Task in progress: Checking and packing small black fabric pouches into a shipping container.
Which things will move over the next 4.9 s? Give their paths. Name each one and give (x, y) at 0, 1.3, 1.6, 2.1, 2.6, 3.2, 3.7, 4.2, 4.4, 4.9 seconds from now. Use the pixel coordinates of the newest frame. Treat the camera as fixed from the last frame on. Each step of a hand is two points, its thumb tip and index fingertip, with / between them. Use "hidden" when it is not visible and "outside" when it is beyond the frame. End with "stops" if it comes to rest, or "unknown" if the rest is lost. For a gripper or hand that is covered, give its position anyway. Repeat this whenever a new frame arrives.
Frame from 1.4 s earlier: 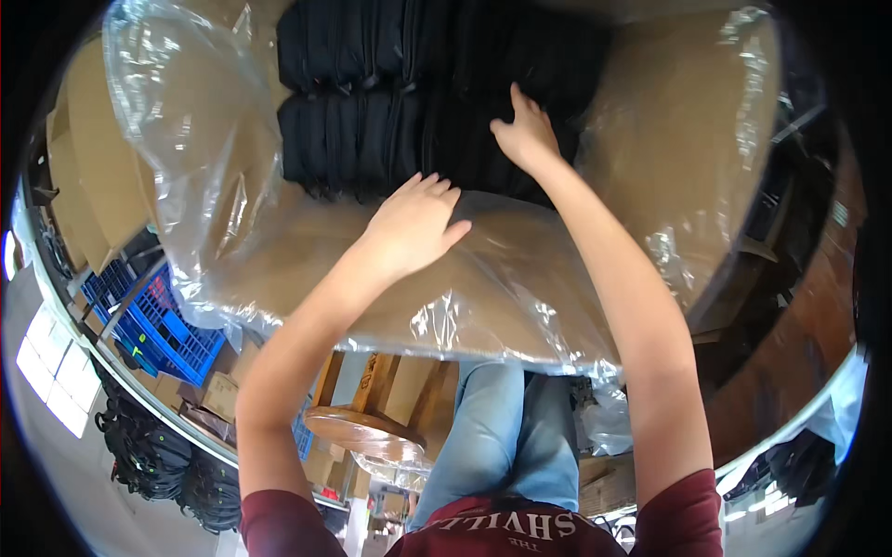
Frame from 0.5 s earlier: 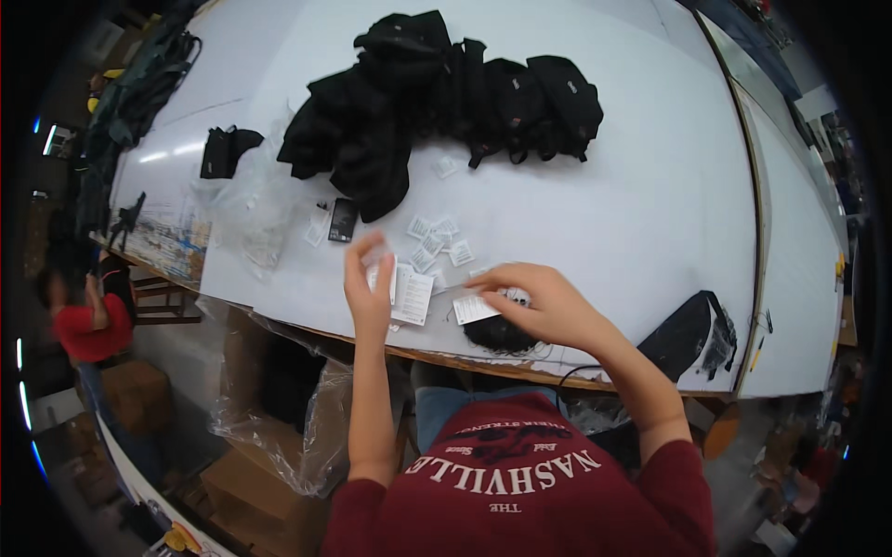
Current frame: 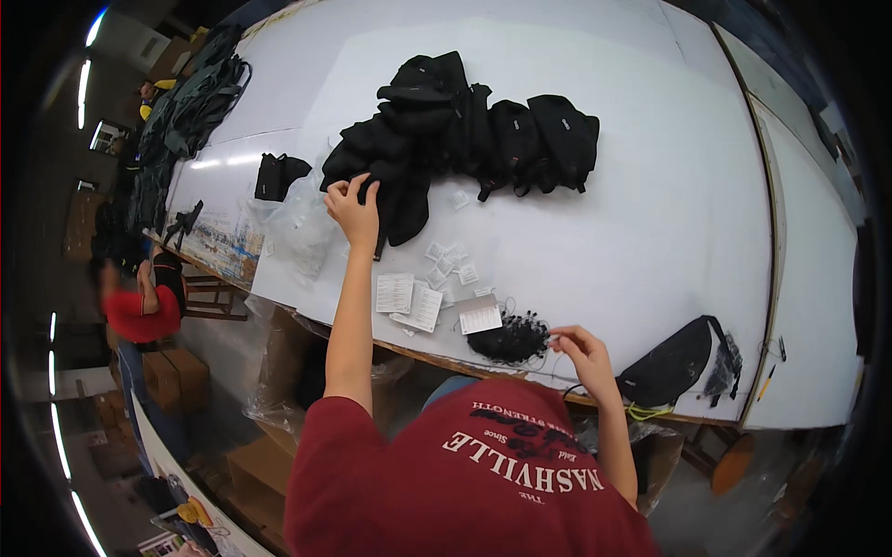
black fabric zipper pouch: (379, 188) (422, 400) (417, 411) (440, 386) (427, 407) (405, 426) (429, 369) (433, 354) (413, 322) (370, 322)
left hand: (375, 183)/(366, 178) (399, 394)/(406, 374) (387, 385)/(387, 376) (407, 355)/(424, 335) (384, 387)/(389, 379) (374, 398)/(365, 381) (410, 315)/(424, 324) (387, 286)/(413, 302) (387, 329)/(450, 292) (347, 317)/(391, 287)
right hand: (561, 339)/(551, 334) (461, 445)/(473, 424) (472, 434)/(493, 433) (503, 378)/(504, 365) (474, 450)/(482, 440) (475, 443)/(492, 445) (475, 369)/(471, 353) (490, 352)/(484, 355) (465, 353)/(459, 350) (436, 383)/(443, 367)

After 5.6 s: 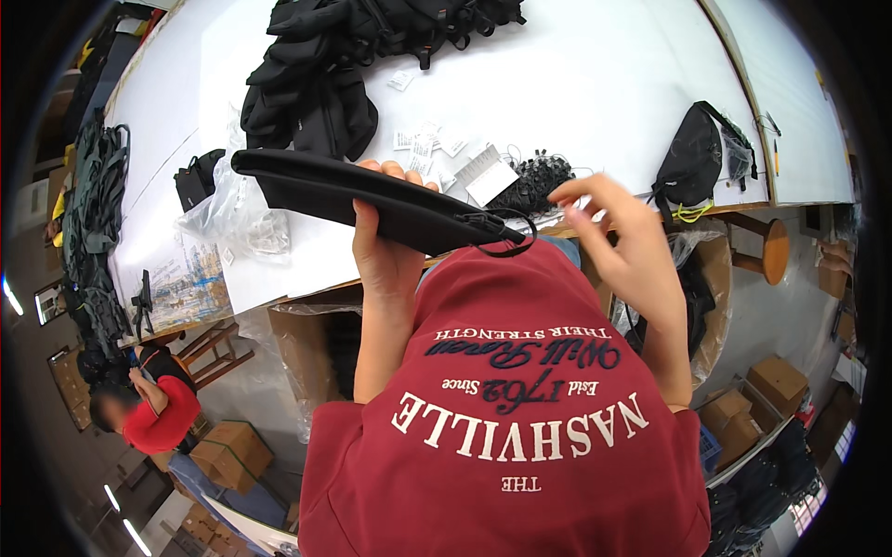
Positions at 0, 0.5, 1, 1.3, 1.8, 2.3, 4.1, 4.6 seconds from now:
black fabric zipper pouch: (374, 201) (402, 186) (421, 187) (420, 183) (405, 193) (449, 195) (538, 80) (538, 80)
black fabric zipper pouch: (318, 125) (318, 125) (318, 125) (318, 125) (318, 125) (318, 125) (318, 125) (343, 110)
left hand: (348, 206)/(376, 167) (384, 184)/(420, 165) (387, 163)/(431, 166) (391, 156)/(432, 167) (386, 168)/(420, 172) (454, 175)/(454, 190) (349, 155)/(321, 139) (326, 172)/(317, 156)
right hand: (565, 223)/(561, 200) (521, 229)/(520, 207) (506, 250)/(506, 240) (511, 273)/(508, 261) (484, 282)/(482, 271) (502, 245)/(513, 234) (566, 154)/(561, 125) (519, 146)/(518, 118)

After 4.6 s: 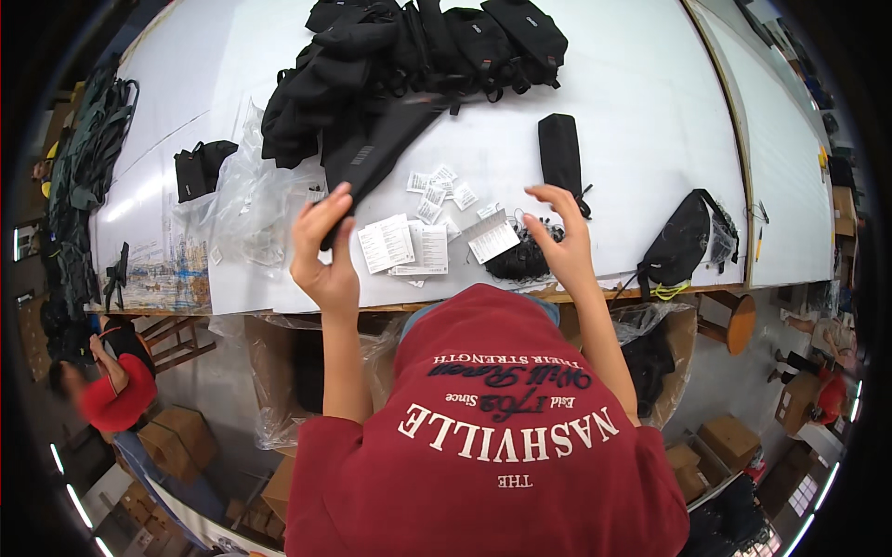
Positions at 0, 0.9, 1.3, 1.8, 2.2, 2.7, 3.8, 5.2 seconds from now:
black fabric zipper pouch: (379, 156) (477, 271) (474, 290) (474, 283) (466, 282) (464, 271) (512, 299) (468, 286)
left hand: (348, 214)/(345, 197) (475, 241)/(486, 219) (470, 247)/(476, 217) (478, 257)/(460, 219) (460, 250)/(447, 213) (452, 232)/(451, 205) (424, 320)/(473, 295) (479, 340)/(479, 317)
right hand: (530, 219)/(535, 192) (532, 271)/(566, 230) (495, 313)/(528, 262) (529, 284)/(543, 258) (528, 281)/(529, 260) (518, 284)/(516, 280) (574, 281)/(566, 269) (534, 333)/(525, 329)

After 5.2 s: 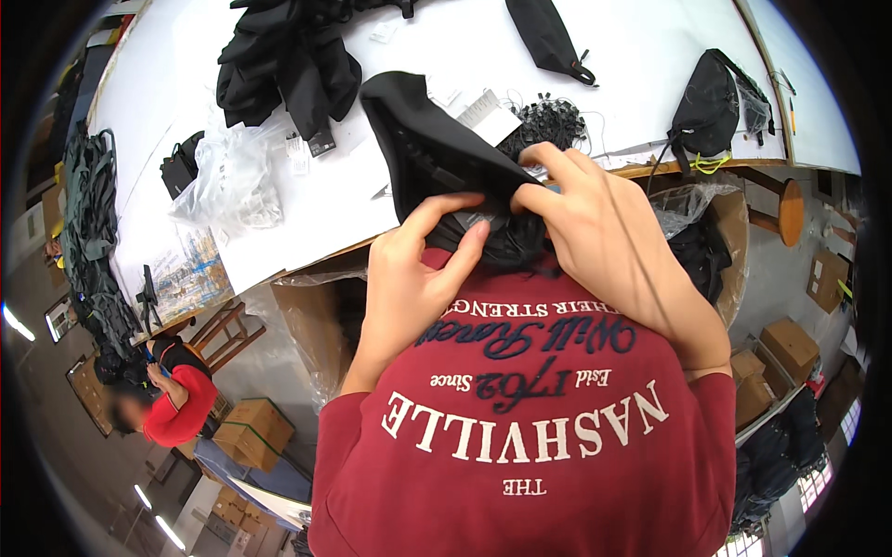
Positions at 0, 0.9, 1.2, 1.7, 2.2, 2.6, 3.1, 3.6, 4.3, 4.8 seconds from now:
black fabric zipper pouch: (449, 167) (417, 149) (423, 143) (393, 108) (450, 102) (412, 110) (418, 114) (426, 113) (428, 122) (486, 160)
left hand: (481, 232)/(475, 205) (455, 207)/(434, 177) (464, 200)/(449, 167) (436, 145)/(411, 119) (465, 139)/(413, 71) (454, 145)/(384, 70) (455, 146)/(401, 76) (460, 144)/(417, 79) (420, 140)/(418, 118) (478, 154)/(483, 129)
right hand: (549, 210)/(536, 207) (519, 217)/(521, 202) (510, 207)/(520, 189) (526, 204)/(526, 196) (483, 177)/(492, 140) (514, 197)/(479, 125) (500, 208)/(476, 136) (521, 197)/(487, 134) (506, 206)/(515, 171) (538, 96)/(540, 85)

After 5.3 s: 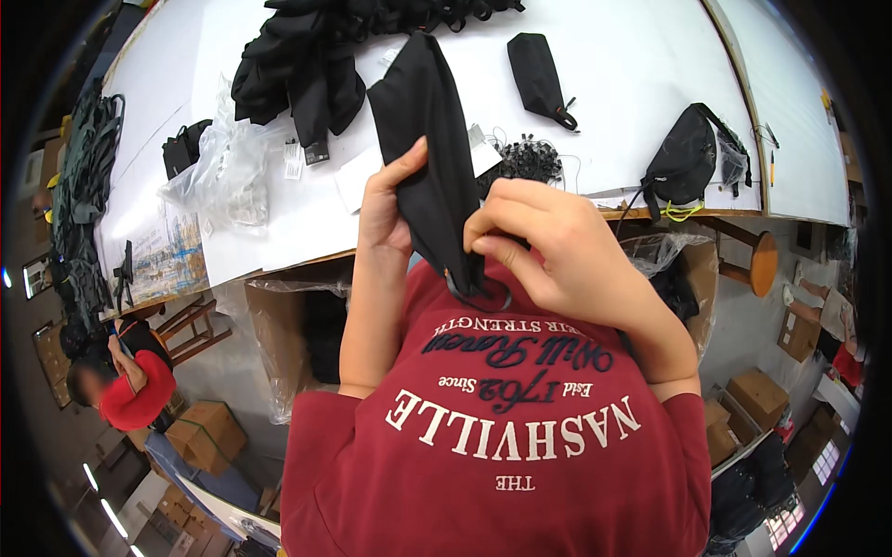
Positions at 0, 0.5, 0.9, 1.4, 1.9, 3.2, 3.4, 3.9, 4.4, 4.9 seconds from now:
black fabric zipper pouch: (432, 160) (445, 150) (480, 220) (475, 269) (480, 286) (454, 238) (458, 228) (569, 79) (562, 71) (562, 71)
left hand: (410, 147)/(436, 139) (394, 145)/(432, 136) (425, 238)/(414, 183) (419, 304)/(441, 268) (424, 289)/(403, 285) (398, 263)/(397, 239) (403, 253)/(410, 223) (424, 108)/(429, 107) (455, 14)/(426, 21) (466, 79)/(450, 65)
right hand: (488, 242)/(490, 236) (494, 223)/(450, 187) (533, 230)/(525, 178) (552, 299)/(556, 263) (549, 270)/(567, 260) (532, 229)/(516, 209) (547, 240)/(530, 217) (594, 100)/(585, 94) (590, 102)/(598, 95) (551, 81)/(528, 81)

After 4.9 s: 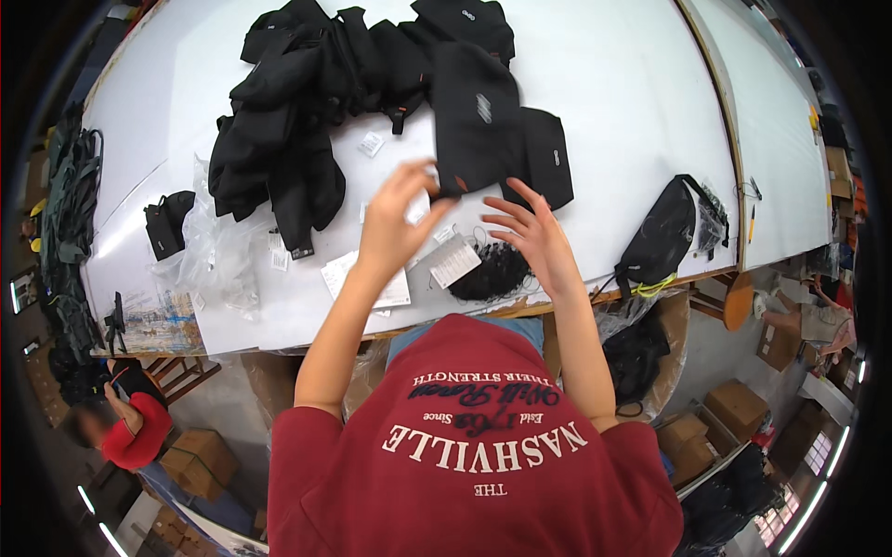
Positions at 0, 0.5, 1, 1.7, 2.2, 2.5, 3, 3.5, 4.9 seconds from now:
black fabric zipper pouch: (475, 118) (490, 282) (453, 385) (435, 392) (425, 394) (437, 400) (432, 385) (412, 359) (392, 380)
left hand: (448, 200)/(431, 186) (458, 349)/(452, 324) (375, 304)/(361, 307) (440, 340)/(425, 353) (423, 345)/(404, 360) (442, 340)/(414, 335) (433, 337)/(403, 306) (383, 282)/(412, 265) (375, 266)/(400, 258)
right hand: (534, 198)/(510, 187) (510, 230)/(477, 228) (475, 304)/(449, 293) (461, 339)/(470, 313) (455, 348)/(472, 333) (451, 352)/(464, 346) (475, 336)/(487, 335) (448, 365)/(458, 346) (451, 388)/(447, 385)

